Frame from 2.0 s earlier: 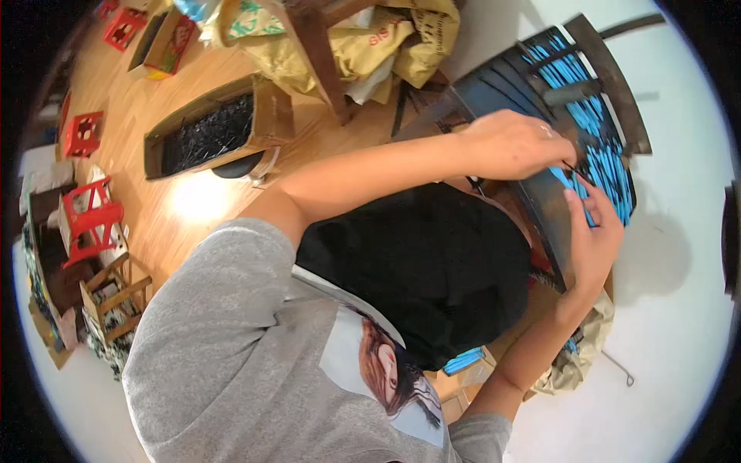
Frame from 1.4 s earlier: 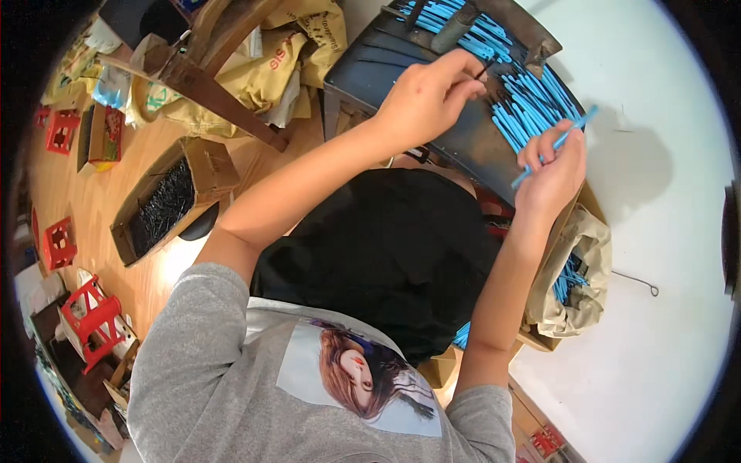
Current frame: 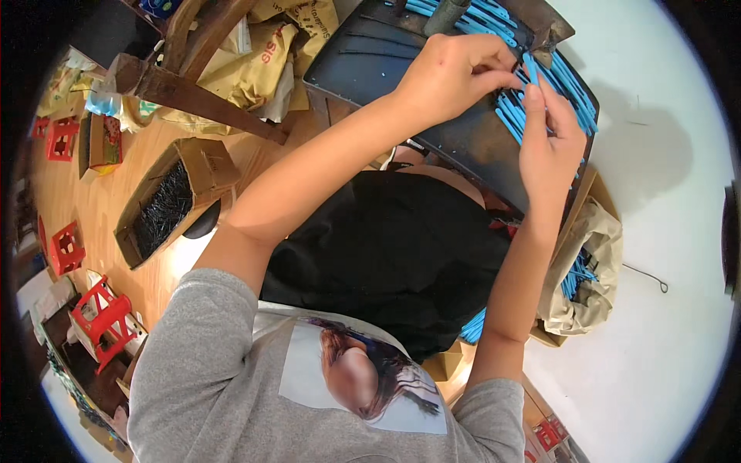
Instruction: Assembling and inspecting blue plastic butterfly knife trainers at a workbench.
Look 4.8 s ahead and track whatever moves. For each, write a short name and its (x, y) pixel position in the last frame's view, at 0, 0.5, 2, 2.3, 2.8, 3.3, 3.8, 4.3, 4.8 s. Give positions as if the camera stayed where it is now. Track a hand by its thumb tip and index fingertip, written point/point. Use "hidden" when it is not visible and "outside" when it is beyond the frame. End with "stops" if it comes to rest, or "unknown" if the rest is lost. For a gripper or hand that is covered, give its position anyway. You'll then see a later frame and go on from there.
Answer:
bunch of thin black sticks: hidden hidden hidden hidden hidden hidden (226, 240) (465, 201) (505, 79)
pile of joined blue and black strips: (550, 95) (550, 95) (550, 95) (550, 95) (550, 95) (550, 95) (550, 95) (550, 95) (578, 117)
left hand: (521, 86)/(513, 72) (476, 113)/(475, 99) (192, 222)/(186, 220) (195, 220)/(182, 221) (184, 224)/(181, 229) (176, 212)/(177, 224) (250, 190)/(243, 211) (427, 222)/(420, 204) (477, 102)/(507, 72)
right hand: (542, 95)/(542, 82) (528, 158)/(536, 137) (540, 171)/(541, 166) (536, 180)/(539, 175) (535, 175)/(537, 169) (556, 175)/(555, 165) (507, 176)/(502, 154) (439, 209)/(425, 157) (538, 140)/(582, 114)

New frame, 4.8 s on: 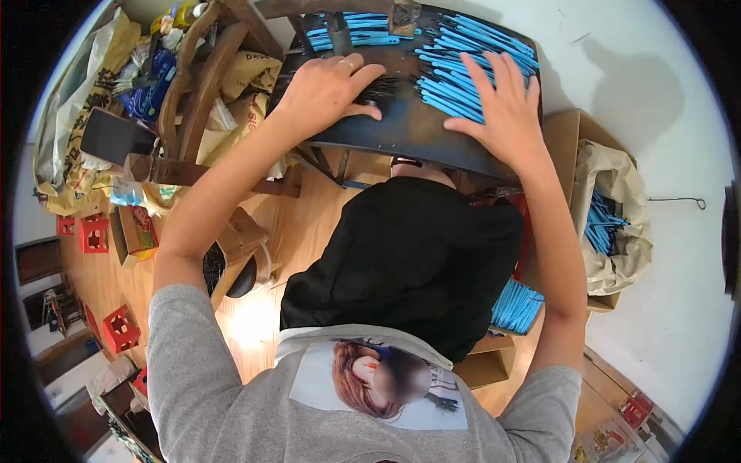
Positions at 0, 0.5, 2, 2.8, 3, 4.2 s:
bunch of thin black sticks: (365, 88) (344, 92) (333, 71) stops
bundle of blue plastic strips: hidden hidden hidden (423, 364) (422, 365) (461, 404)
pile of joined blue and black strips: (475, 69) (463, 50) (476, 27) stops
left hand: (382, 120)/(389, 76) (364, 140)/(369, 80) (393, 68)/(397, 30) (420, 53)/(431, 22) (416, 51)/(428, 21) (469, 119)/(482, 72)
right hand: (461, 120)/(483, 63) (454, 89)/(451, 46) (478, 400)/(485, 400) (426, 364)/(430, 383) (424, 365)/(426, 385) (452, 405)/(458, 408)

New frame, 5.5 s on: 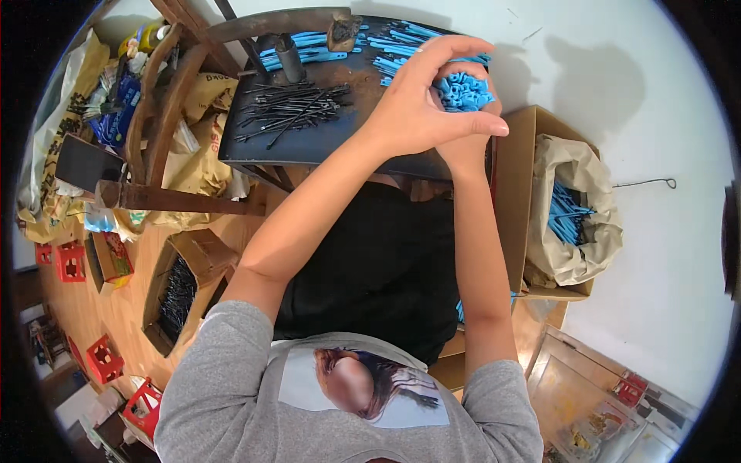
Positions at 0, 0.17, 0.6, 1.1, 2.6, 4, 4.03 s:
bundle of blue plastic strips: (463, 93) (473, 89) (476, 117) (498, 149) (440, 176) stops
small handful of blue plastic strips: hidden hidden hidden hidden (448, 173) (448, 93) (446, 94)
left hand: (505, 137)/(498, 59) (479, 146)/(459, 57) (446, 184)/(442, 105) (440, 115)/(451, 104) (314, 111)/(313, 99) (414, 97)/(407, 92) (413, 97)/(407, 92)
right hand: (429, 97)/(452, 81) (445, 83)/(466, 70) (449, 103)/(474, 85) (472, 131)/(506, 115) (449, 183)/(451, 164) (445, 105)/(447, 89) (447, 102)/(446, 87)

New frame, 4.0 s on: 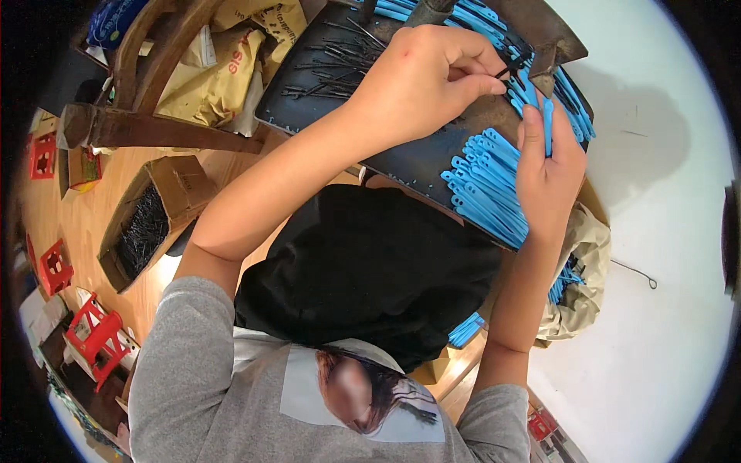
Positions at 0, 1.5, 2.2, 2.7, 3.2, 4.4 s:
thin black stick: (509, 68) (512, 66) (501, 55) (501, 56) (503, 52) hidden
left hand: (504, 91)/(497, 81) (503, 100)/(498, 85) (497, 72)/(487, 62) (497, 84)/(491, 71) (497, 77)/(489, 68) (382, 91)/(391, 80)
right hand: (535, 116)/(537, 98) (535, 107)/(538, 97) (532, 92)/(540, 84) (532, 89)/(538, 74) (534, 97)/(537, 82) (527, 129)/(532, 125)

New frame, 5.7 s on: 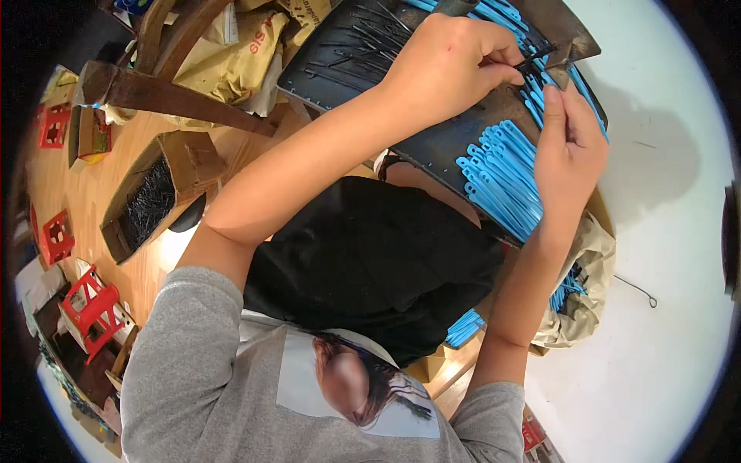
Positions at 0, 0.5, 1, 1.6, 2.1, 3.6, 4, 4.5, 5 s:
small handful of blue plastic strips: hidden hidden hidden (541, 171) (541, 163) (529, 123) (554, 116) (567, 118) (576, 119)
thin black stick: hidden hidden hidden hidden hidden (506, 63) (529, 59) (538, 58) (541, 62)
left hand: (524, 91)/(518, 74) (524, 86)/(519, 72) (528, 108)/(523, 92) (394, 119)/(409, 108) (377, 112)/(398, 98) (513, 81)/(513, 85) (520, 76)/(518, 65) (532, 52)/(519, 39) (531, 55)/(520, 44)
right hand: (552, 97)/(559, 85) (565, 100)/(570, 83) (539, 101)/(545, 96) (539, 172)/(544, 157) (549, 169)/(550, 148) (524, 141)/(523, 117) (546, 115)/(555, 95) (556, 107)/(570, 88) (566, 111)/(578, 90)

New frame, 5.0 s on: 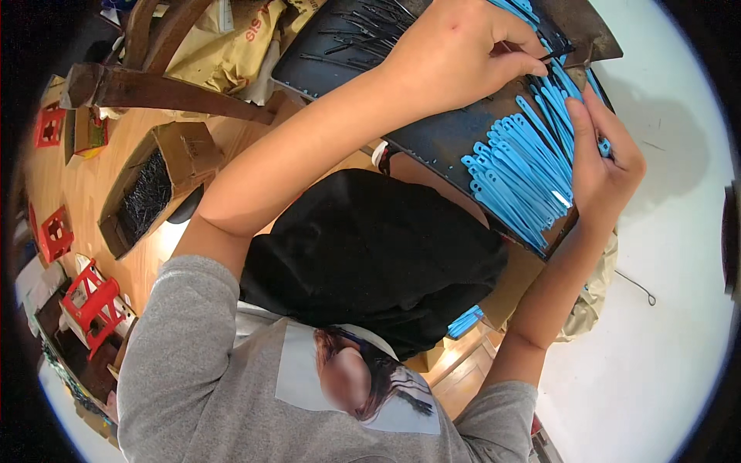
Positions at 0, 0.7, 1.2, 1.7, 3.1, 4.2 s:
small handful of blue plastic strips: (587, 116) (565, 107) (583, 177) (535, 171) (560, 172) (564, 180)
thin black stick: (553, 56) (542, 96) hidden hidden hidden hidden
thin black stick: hidden hidden hidden hidden (539, 26) (535, 79)
left hand: (544, 47)/(531, 35) (541, 69)/(530, 52) (395, 83)/(408, 73) (391, 78)/(408, 70) (541, 64)/(538, 52) (542, 72)/(541, 66)
right hand: (577, 108)/(590, 86) (549, 97)/(558, 99) (582, 159)/(584, 151) (537, 183)/(540, 162) (546, 176)/(553, 154) (567, 194)/(584, 140)

